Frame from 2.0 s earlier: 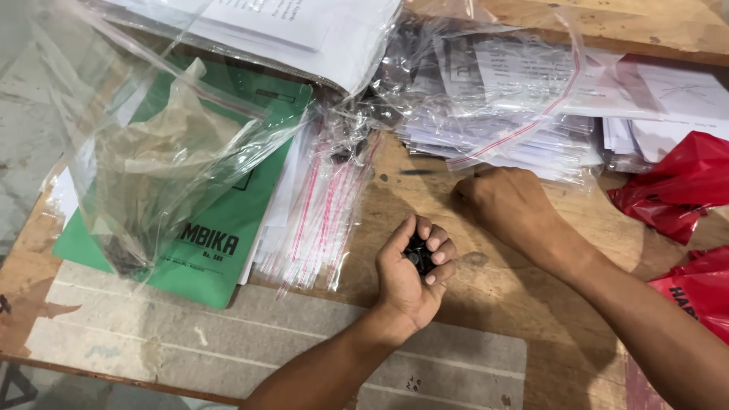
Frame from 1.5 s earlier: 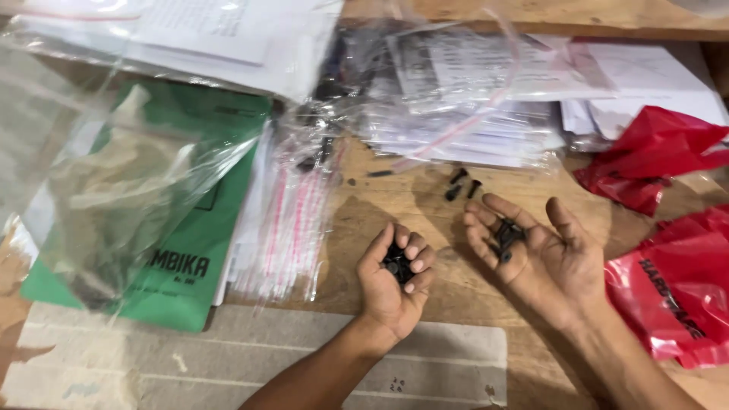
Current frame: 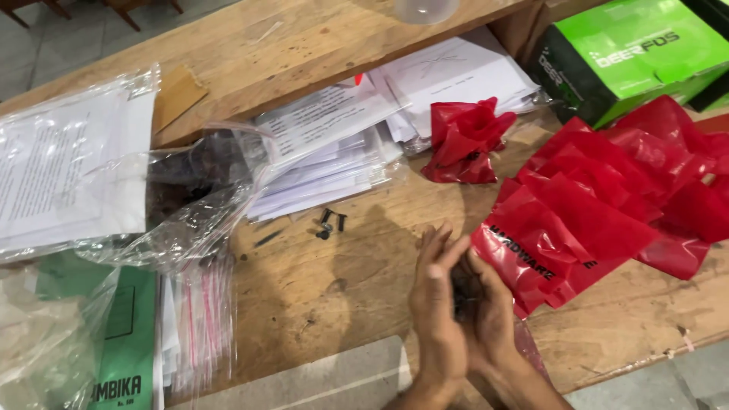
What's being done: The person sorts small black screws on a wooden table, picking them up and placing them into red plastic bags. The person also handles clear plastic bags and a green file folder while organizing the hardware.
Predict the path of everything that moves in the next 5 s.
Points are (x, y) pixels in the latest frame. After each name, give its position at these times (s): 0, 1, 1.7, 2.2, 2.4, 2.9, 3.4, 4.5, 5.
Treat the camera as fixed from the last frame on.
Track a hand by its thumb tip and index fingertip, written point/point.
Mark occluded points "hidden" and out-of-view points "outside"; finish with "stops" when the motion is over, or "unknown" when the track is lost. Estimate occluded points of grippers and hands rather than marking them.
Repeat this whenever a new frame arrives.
handful of black screws: (464, 287) (650, 313) (561, 319) (530, 329) (536, 327) (526, 302) (493, 270) hidden hidden
red plastic hardware bag: hidden (573, 237) (472, 238) (454, 246) (462, 251) (473, 264) (469, 243) (435, 189) (459, 139)
left hand: (419, 272)/(457, 239) (500, 234)/(532, 227) (497, 298)/(489, 280) (456, 303)/(474, 264) (459, 295)/(473, 267) (506, 307)/(520, 269) (480, 272)/(487, 236) (427, 250)/(390, 205) (460, 220)/(454, 174)
right hand: (480, 261)/(449, 246) (682, 279)/(620, 259) (579, 281)/(524, 273) (549, 293)/(496, 285) (556, 294)/(503, 288) (541, 276)/(517, 265) (524, 218)/(481, 219) (454, 187)/(452, 180) (466, 152)/(478, 118)

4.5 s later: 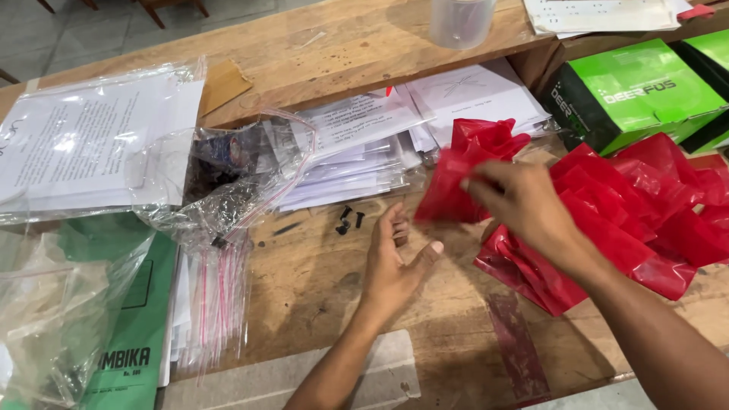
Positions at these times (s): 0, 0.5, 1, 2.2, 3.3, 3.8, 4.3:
red plastic hardware bag: (453, 189) (483, 147) stops
large clear zip bag: (63, 296) (63, 296) (63, 296) (175, 334) (92, 302) (144, 313) (164, 311)
cloudy plastic bag: (40, 313) (40, 313) (40, 313) (139, 344) hidden hidden (373, 247)
left hand: (438, 249)/(405, 205) (468, 226)/(465, 181) (361, 330)/(366, 310) outside/(55, 386) outside outside (77, 393)/(85, 390)
right hand: (469, 191)/(466, 185) (482, 159)/(495, 129) (373, 240)/(365, 227) (132, 395)/(84, 343) unknown

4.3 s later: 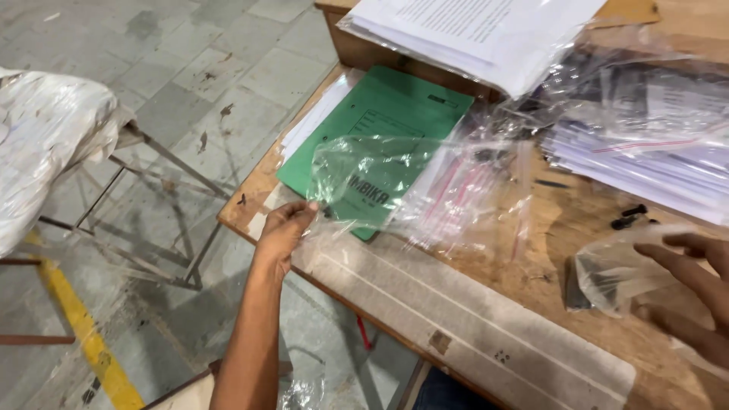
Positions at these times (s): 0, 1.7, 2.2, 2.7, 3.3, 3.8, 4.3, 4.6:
large clear zip bag: (416, 191) (183, 270) (274, 337) (373, 334) hidden hidden hidden hidden
cloudy plastic bag: (632, 273) hidden hidden (692, 261) (681, 272) outside (689, 258) (681, 285)
pile of black screws: (587, 282) hidden hidden (608, 285) (605, 297) (586, 297) (567, 297) (588, 335)
left hand: (315, 205)/(313, 206) (175, 342)/(173, 346) (306, 404)/outside unknown

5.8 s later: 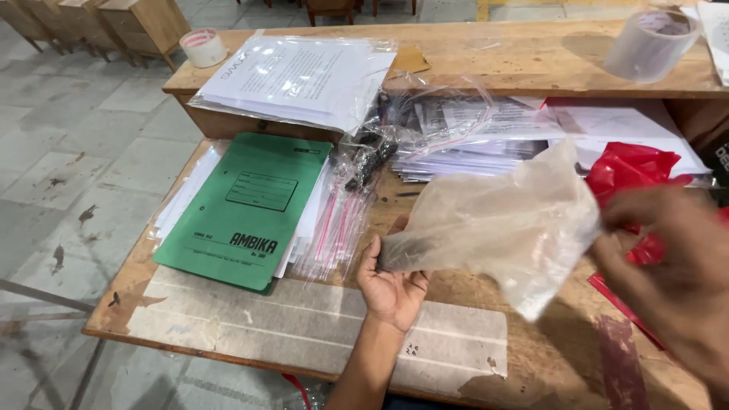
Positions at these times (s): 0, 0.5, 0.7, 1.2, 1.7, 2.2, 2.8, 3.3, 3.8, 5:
cloudy plastic bag: (501, 228) (482, 232) (466, 235) (454, 232) (467, 229) (458, 219) (449, 217) (447, 197) (346, 207) (254, 263)
pile of black screws: (401, 251) (392, 253) (391, 241) (441, 255) (455, 260) (457, 246) (456, 251) (446, 264) (458, 251) (458, 251)
left hand: (373, 238)/(404, 217) (375, 239)/(389, 213) (379, 222)/(388, 203) (401, 176)/(416, 172) (421, 154)/(437, 151) (391, 173)/(401, 145) (387, 175)/(394, 145) (368, 151)/(379, 130) (244, 196)/(222, 178) (149, 299)/(151, 279)
right hand: (594, 228)/(614, 220) (541, 244)/(530, 231) (497, 240)/(488, 226) (467, 258)/(457, 240) (457, 262)/(440, 239) (447, 263)/(429, 230) (454, 259)/(434, 234) (463, 283)/(446, 261) (480, 234)/(462, 223) (511, 230)/(520, 204)

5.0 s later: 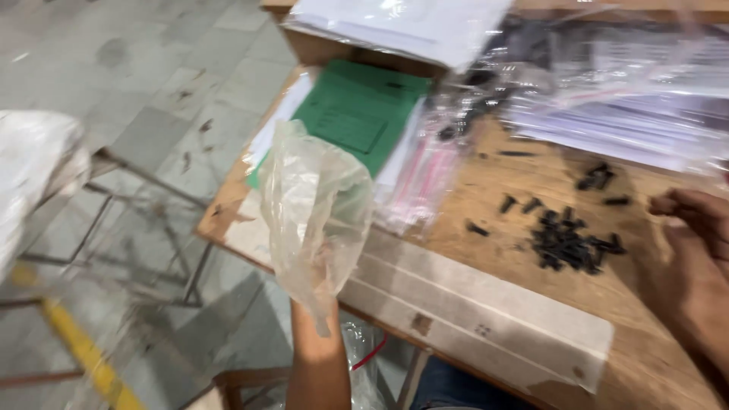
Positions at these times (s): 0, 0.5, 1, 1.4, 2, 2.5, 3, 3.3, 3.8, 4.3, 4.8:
cloudy plastic bag: (313, 216) (200, 377) (305, 394) hidden hidden hidden hidden hidden hidden hidden hidden
small handful of black screws: hidden hidden hidden hidden (457, 252) (527, 204) (553, 215) (550, 216) (547, 210) stops
left hand: (211, 239)/(214, 219) outside (272, 387)/(267, 362) (378, 284)/(387, 260) (456, 261)/(465, 247) (518, 172)/(547, 181) (526, 171)/(588, 195) (516, 175)/(577, 194) (518, 175)/(575, 191) (511, 174)/(570, 185) (541, 191)/(571, 181)

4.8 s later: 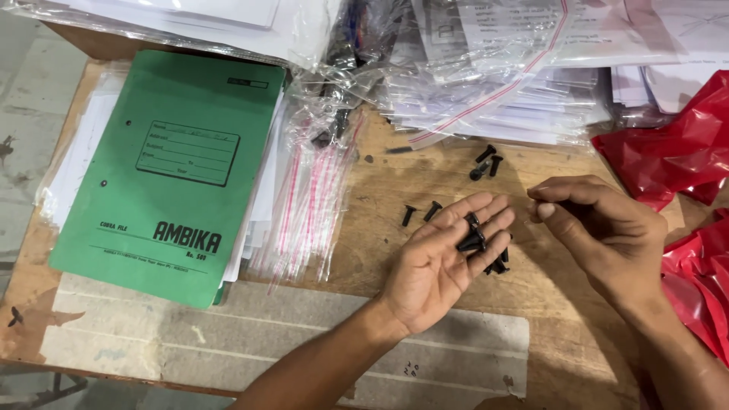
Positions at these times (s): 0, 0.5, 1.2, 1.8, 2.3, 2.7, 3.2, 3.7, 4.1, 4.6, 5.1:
small handful of black screws: (472, 235) (410, 200) (372, 203) (376, 203) (380, 203) (405, 191) (408, 193) (410, 196) (407, 196) (406, 199) (419, 201)
few black screws: (486, 162) (486, 162) (495, 162) (499, 165) (564, 174) (566, 171) (571, 181) (577, 192) (571, 196) (564, 202) (557, 207)
left hand: (461, 220)/(491, 196) (399, 181)/(416, 164) (353, 164)/(374, 197) (360, 164)/(378, 196) (364, 163)/(380, 196) (362, 162)/(419, 152) (367, 163)/(426, 154) (368, 165)/(428, 158) (366, 166)/(423, 161) (366, 169)/(423, 162) (367, 173)/(433, 165)
right hand: (548, 213)/(543, 192) (554, 199)/(546, 183) (490, 188)/(490, 172) (501, 185)/(506, 151) (628, 133)/(550, 143) (638, 126)/(543, 139) (529, 161)/(518, 143) (674, 148)/(563, 158) (542, 231)/(518, 220) (514, 249)/(503, 233) (602, 171)/(548, 179)

